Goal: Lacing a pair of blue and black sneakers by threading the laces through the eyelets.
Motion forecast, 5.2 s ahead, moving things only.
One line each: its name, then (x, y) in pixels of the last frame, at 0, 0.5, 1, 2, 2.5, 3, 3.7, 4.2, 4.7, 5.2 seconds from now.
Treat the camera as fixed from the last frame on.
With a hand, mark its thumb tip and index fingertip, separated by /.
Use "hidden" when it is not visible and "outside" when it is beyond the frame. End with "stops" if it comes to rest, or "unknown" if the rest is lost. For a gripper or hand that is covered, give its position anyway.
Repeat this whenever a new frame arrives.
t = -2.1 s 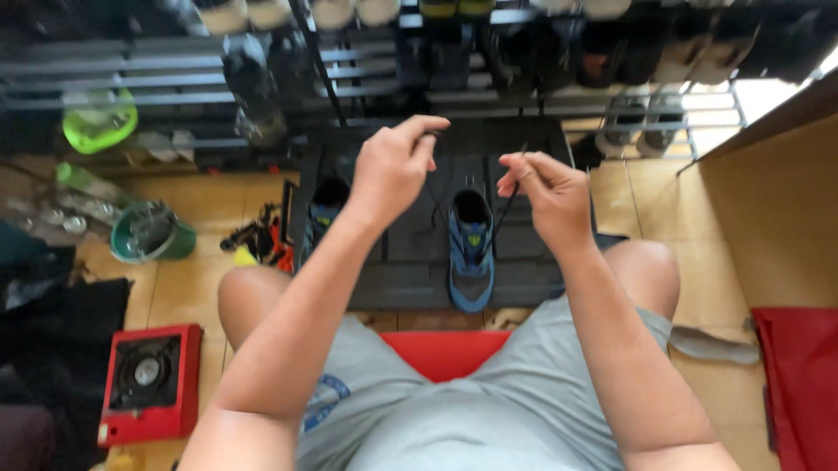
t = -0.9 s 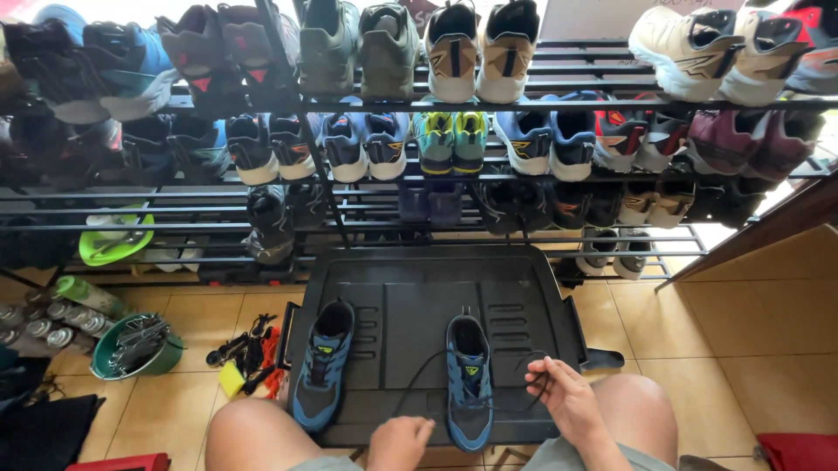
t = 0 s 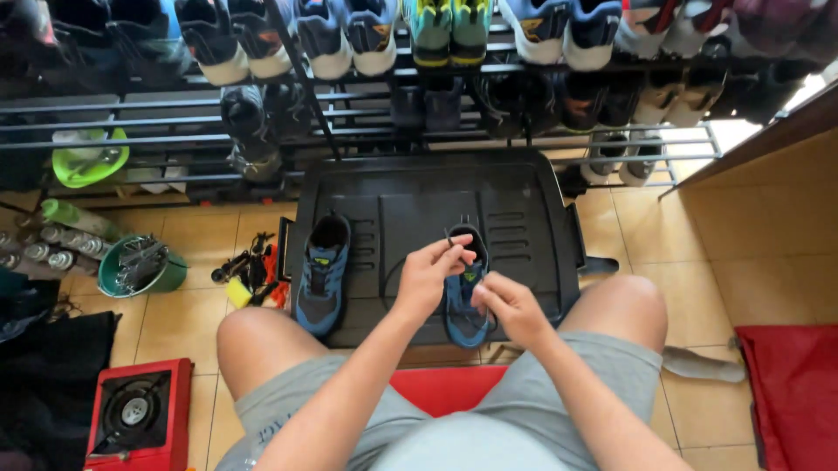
black shoelace: (465, 268) (480, 268) (478, 270) (515, 260) (507, 262) (489, 279) (499, 262) (499, 266) (481, 251) (488, 247)
left hand: (459, 247)/(468, 237) (478, 268)/(482, 267) (481, 276)/(485, 270) (500, 291)/(505, 305) (490, 272)/(501, 279) (487, 286)/(496, 290) (464, 304)/(465, 306) (448, 304)/(442, 291) (470, 239)/(474, 230) (475, 239)/(467, 222)
right hand: (477, 287)/(476, 307) (482, 263)/(483, 250) (478, 261)/(478, 250) (581, 187)/(572, 187) (538, 235)/(536, 236) (490, 254)/(493, 253) (503, 247)/(502, 241) (506, 249)/(502, 242) (482, 267)/(474, 260) (501, 248)/(503, 242)

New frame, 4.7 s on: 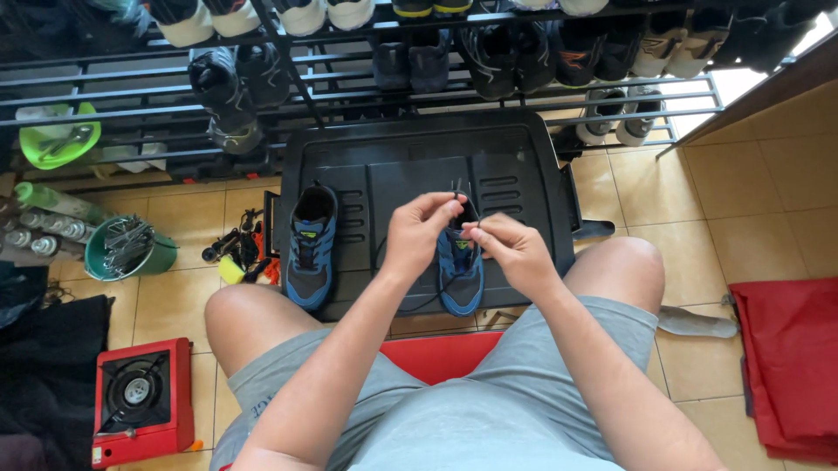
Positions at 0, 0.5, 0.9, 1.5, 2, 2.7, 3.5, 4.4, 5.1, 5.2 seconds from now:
black shoelace: (469, 216) (475, 211) (478, 218) (478, 209) (481, 221) (496, 225) (480, 222) (488, 236) (460, 188) (462, 183)
left hand: (458, 204)/(461, 194) (461, 204)/(452, 185) (487, 231)/(485, 216) (476, 221)/(478, 221) (478, 231)/(479, 227) (494, 239)/(499, 239) (480, 217)/(478, 213) (462, 289)/(465, 248) (460, 296)/(453, 248) (459, 297)/(453, 251)
right hand: (471, 233)/(463, 226) (489, 212)/(491, 205) (481, 210)/(484, 200) (495, 202)/(493, 194) (484, 209)/(481, 198) (504, 193)/(504, 193) (482, 228)/(479, 217) (495, 223)/(496, 222) (460, 160)/(461, 160) (462, 151)/(464, 149)

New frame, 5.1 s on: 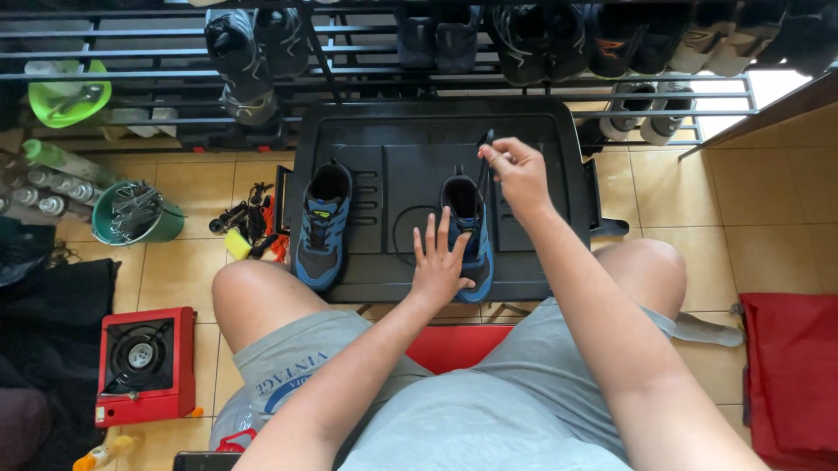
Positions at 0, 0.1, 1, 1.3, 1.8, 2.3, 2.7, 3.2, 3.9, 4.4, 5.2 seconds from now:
blue and black sneaker: (470, 235) (470, 235) (470, 235) (470, 235) (478, 257) (473, 241) (479, 245) (478, 243) (488, 258) stops
black shoelace: (481, 177) (483, 172) (486, 200) (482, 208) (492, 213) (513, 221) (542, 208) (521, 184) (500, 204) (495, 203) (479, 219)
left hand: (470, 287)/(467, 237) (469, 288)/(466, 241) (463, 265)/(460, 262) (466, 270)/(466, 265) (480, 289)/(483, 285) (461, 288)/(451, 271) (441, 278)/(437, 266) (451, 292)/(441, 283) (501, 214)/(501, 199) (480, 223)/(480, 220) (477, 233)/(475, 212)
right hand: (483, 147)/(485, 148) (486, 138)/(488, 136) (498, 157)/(497, 160) (491, 164)/(491, 169) (505, 167)/(506, 168) (574, 174)/(570, 176) (605, 166)/(602, 170) (554, 154)/(557, 155) (504, 201)/(506, 190) (509, 203)/(510, 192) (492, 223)/(492, 211)

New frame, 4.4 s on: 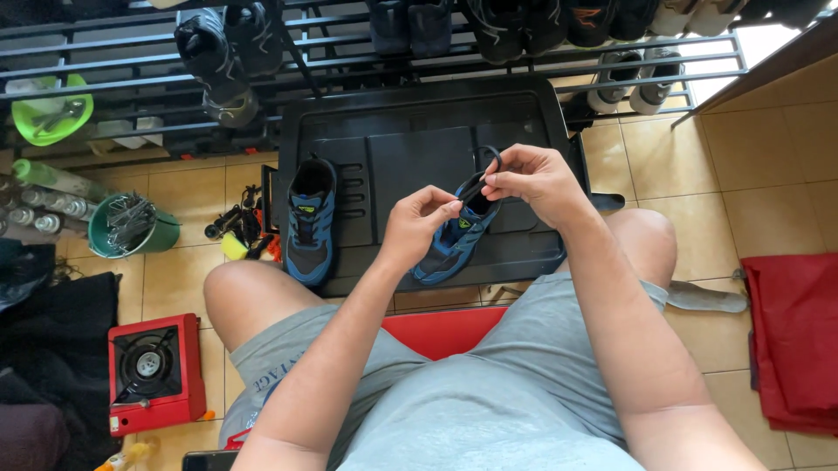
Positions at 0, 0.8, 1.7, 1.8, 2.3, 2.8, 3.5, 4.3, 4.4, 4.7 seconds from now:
black shoelace: (474, 183) (458, 201) (454, 198) (452, 200) (460, 204) (470, 191) (469, 201) (501, 171) (507, 169) (481, 193)
left hand: (461, 205)/(461, 201) (459, 215)/(455, 194) (443, 214)/(446, 205) (443, 216)/(445, 206) (465, 216)/(461, 189) (467, 202)/(476, 222) (467, 202)/(477, 226) (458, 213)/(466, 236) (459, 219)/(467, 241) (467, 215)/(480, 234)
right hand: (488, 182)/(489, 171) (472, 204)/(471, 191) (482, 191)/(472, 179) (480, 194)/(470, 182) (473, 204)/(465, 203) (489, 184)/(479, 174) (477, 200)/(472, 195) (554, 126)/(544, 128) (569, 125)/(565, 123) (501, 173)/(495, 170)

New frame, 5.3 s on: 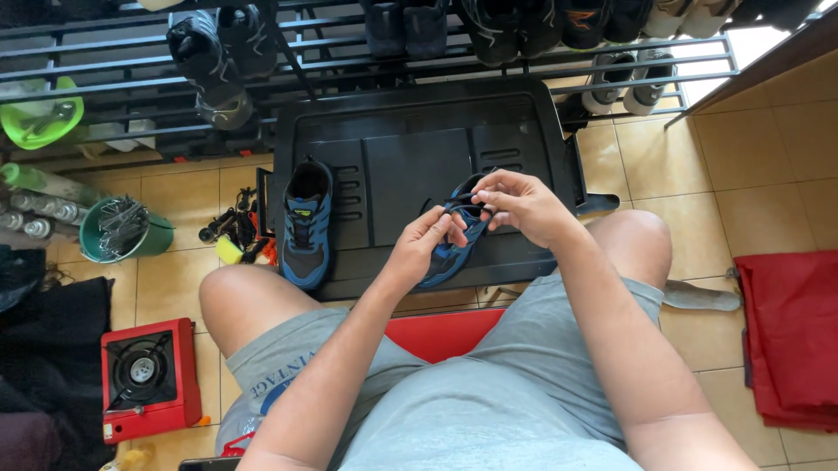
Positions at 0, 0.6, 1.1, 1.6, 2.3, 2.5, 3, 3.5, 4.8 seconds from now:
black shoelace: (462, 205) (463, 205) (461, 204) (470, 191) (468, 192) (462, 199) (461, 198) (451, 175) (440, 210)
left hand: (446, 215)/(465, 225) (418, 226)/(430, 232) (468, 208)/(467, 224) (465, 202)/(479, 217) (459, 203)/(475, 220) (456, 204)/(469, 219) (455, 203)/(466, 222) (437, 241)/(435, 235) (425, 195)/(422, 195)
right hand: (479, 195)/(474, 188) (498, 200)/(494, 189) (470, 199)/(464, 193) (489, 188)/(485, 180) (483, 194)/(479, 186) (480, 198)/(476, 191) (479, 194)/(472, 191) (513, 179)/(506, 180) (467, 209)/(468, 208)

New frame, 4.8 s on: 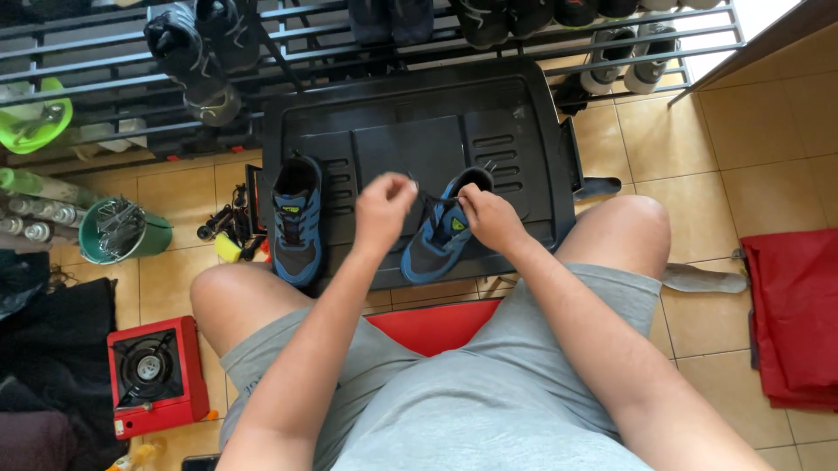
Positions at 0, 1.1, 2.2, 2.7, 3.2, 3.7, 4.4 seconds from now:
blue and black sneaker: (445, 229) (412, 239) stops
black shoelace: (432, 203) (487, 188) (522, 164) (523, 167) (507, 147) (547, 137) (523, 143)
left hand: (415, 188)/(412, 188) (488, 195)/(482, 195) (452, 193)/(457, 211) (436, 218)/(436, 218) (411, 188)/(411, 190) (488, 150)/(493, 145) (471, 158)/(481, 154)
right hand: (460, 200)/(461, 199) (495, 188)/(494, 194) (597, 140)/(592, 146) (629, 126)/(619, 130) (627, 119)/(616, 125) (635, 121)/(622, 126) (598, 139)/(586, 147)

